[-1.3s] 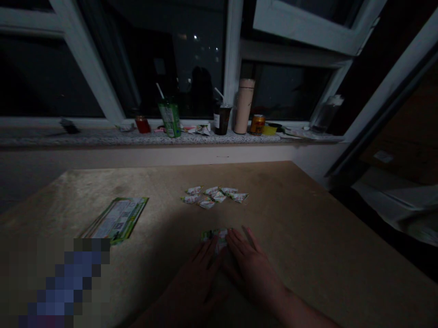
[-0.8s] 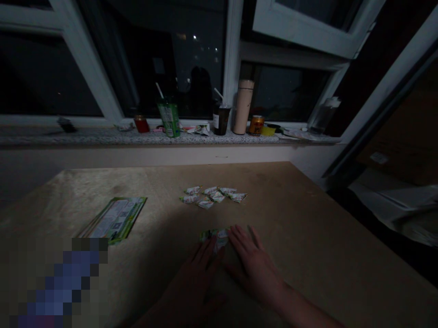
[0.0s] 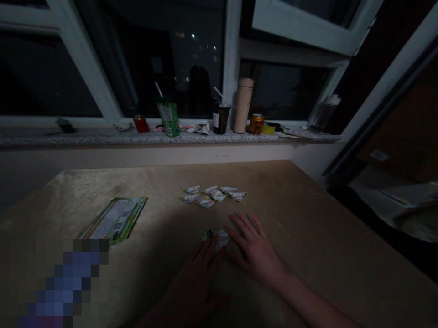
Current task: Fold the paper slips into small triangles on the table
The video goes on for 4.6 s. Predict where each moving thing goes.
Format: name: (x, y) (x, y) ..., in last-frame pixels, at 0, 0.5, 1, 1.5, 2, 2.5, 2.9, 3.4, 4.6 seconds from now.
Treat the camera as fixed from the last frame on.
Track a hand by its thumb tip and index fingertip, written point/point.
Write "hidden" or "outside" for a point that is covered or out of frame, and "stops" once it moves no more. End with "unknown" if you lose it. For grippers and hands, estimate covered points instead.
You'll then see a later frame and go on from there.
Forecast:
left hand: (221, 296)/(227, 249) (220, 294)/(226, 249) (223, 299)/(225, 252) (225, 300)/(217, 243) (229, 297)/(218, 242) (226, 287)/(220, 240) (228, 277)/(220, 238) (229, 278)/(220, 237) (220, 264)/(215, 238)
right hand: (231, 253)/(226, 230) (227, 259)/(221, 236) (226, 258)/(218, 236) (220, 253)/(215, 235) (221, 264)/(215, 235) (223, 263)/(216, 240) (225, 265)/(217, 237) (222, 262)/(217, 236) (226, 260)/(220, 235)

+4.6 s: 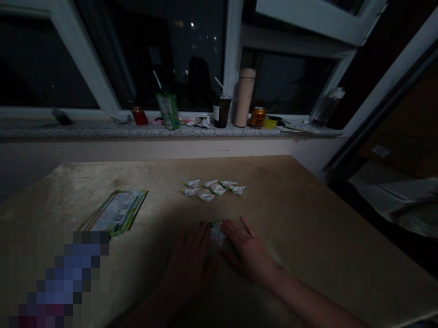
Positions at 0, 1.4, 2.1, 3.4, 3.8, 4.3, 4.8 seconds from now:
left hand: (219, 255)/(215, 231) (202, 238)/(214, 231) (202, 239)/(217, 237) (209, 248)/(213, 235) (211, 240)/(211, 237) (209, 235)/(209, 235) (210, 234)/(212, 225)
right hand: (225, 252)/(219, 228) (234, 233)/(231, 233) (237, 232)/(233, 234) (230, 245)/(228, 238) (227, 243)/(228, 237) (225, 233)/(227, 231) (223, 232)/(226, 229)

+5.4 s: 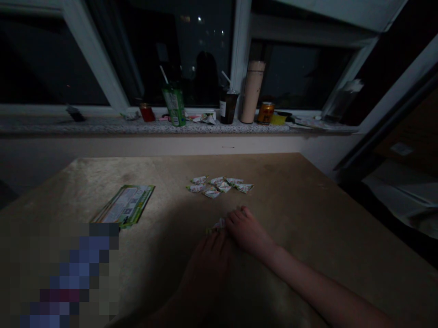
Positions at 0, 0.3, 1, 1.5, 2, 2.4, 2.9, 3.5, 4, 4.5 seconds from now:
left hand: (222, 255)/(229, 240) (234, 277)/(229, 242) (235, 281)/(230, 238) (232, 284)/(224, 236) (231, 287)/(226, 233) stops
right hand: (230, 227)/(228, 226) (230, 228)/(228, 226) (230, 227)/(229, 226) (227, 226)/(229, 225) (229, 226)/(228, 211) (228, 234)/(227, 202) (232, 235)/(227, 203) (238, 234)/(227, 206) (237, 235)/(226, 209) (234, 236)/(226, 210)

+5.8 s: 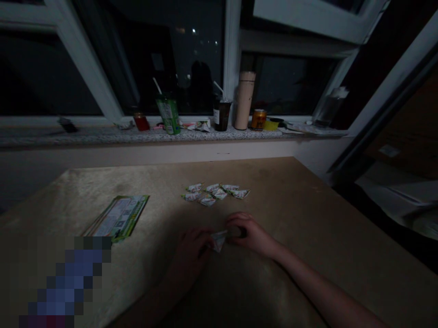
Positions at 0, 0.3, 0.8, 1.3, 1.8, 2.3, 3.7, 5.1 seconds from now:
green and white folded paper slip: (218, 240) (219, 240) (219, 241) (219, 238) (218, 234) stops
left hand: (204, 248)/(214, 246) (205, 248)/(216, 247) (206, 249)/(216, 247) (208, 252)/(220, 243) (219, 262)/(229, 250) (219, 260)/(230, 238) (221, 266)/(230, 240) (232, 277)/(231, 242)
right hand: (229, 242)/(224, 231) (230, 239)/(228, 234) (227, 240)/(226, 234) (228, 238)/(229, 235) (229, 228)/(230, 233) (228, 224)/(229, 228) (231, 231)/(234, 224) (241, 252)/(226, 241)

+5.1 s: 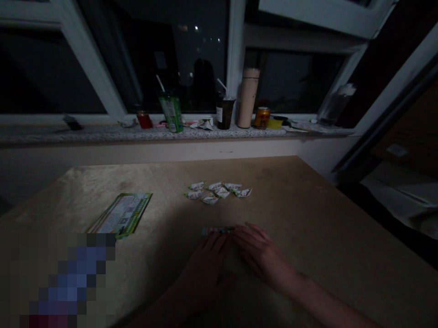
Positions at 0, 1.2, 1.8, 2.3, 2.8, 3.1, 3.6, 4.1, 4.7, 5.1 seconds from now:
left hand: (234, 275)/(233, 241) (195, 239)/(207, 232) (203, 241)/(204, 239) (206, 238)/(206, 238) (207, 237)/(206, 229) (206, 234)/(206, 231) (206, 234)/(211, 221) (200, 232)/(209, 226) (202, 235)/(212, 232) (201, 238)/(215, 231)
right hand: (244, 251)/(229, 239) (234, 246)/(227, 234) (232, 246)/(226, 237) (232, 247)/(221, 239) (217, 275)/(208, 244) (214, 274)/(208, 241) (213, 269)/(207, 242) (216, 267)/(207, 239) (232, 228)/(228, 228) (229, 230)/(225, 229)

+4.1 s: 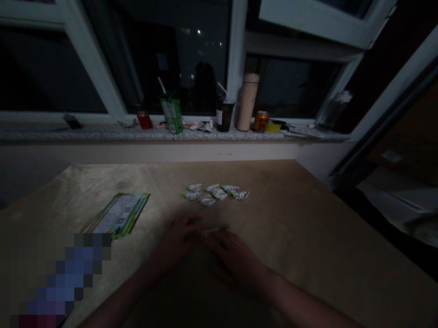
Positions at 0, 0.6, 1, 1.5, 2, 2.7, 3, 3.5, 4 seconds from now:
green and white folded paper slip: (214, 231) (214, 238) (215, 238) (217, 240) (216, 240) (214, 242) (213, 243) (214, 240) (217, 234)
left hand: (196, 234)/(206, 228) (199, 236)/(209, 234) (198, 240)/(211, 233) (202, 244)/(216, 242) (201, 246)/(210, 245) (200, 247)/(209, 248) (198, 245)/(210, 246) (202, 246)/(205, 239) (204, 241)/(210, 233)
right hand: (212, 270)/(204, 240) (229, 230)/(224, 231) (226, 232)/(221, 231) (225, 235)/(226, 238) (225, 244)/(222, 237) (224, 248)/(218, 245) (224, 247)/(219, 245) (226, 244)/(222, 244) (227, 236)/(224, 238)

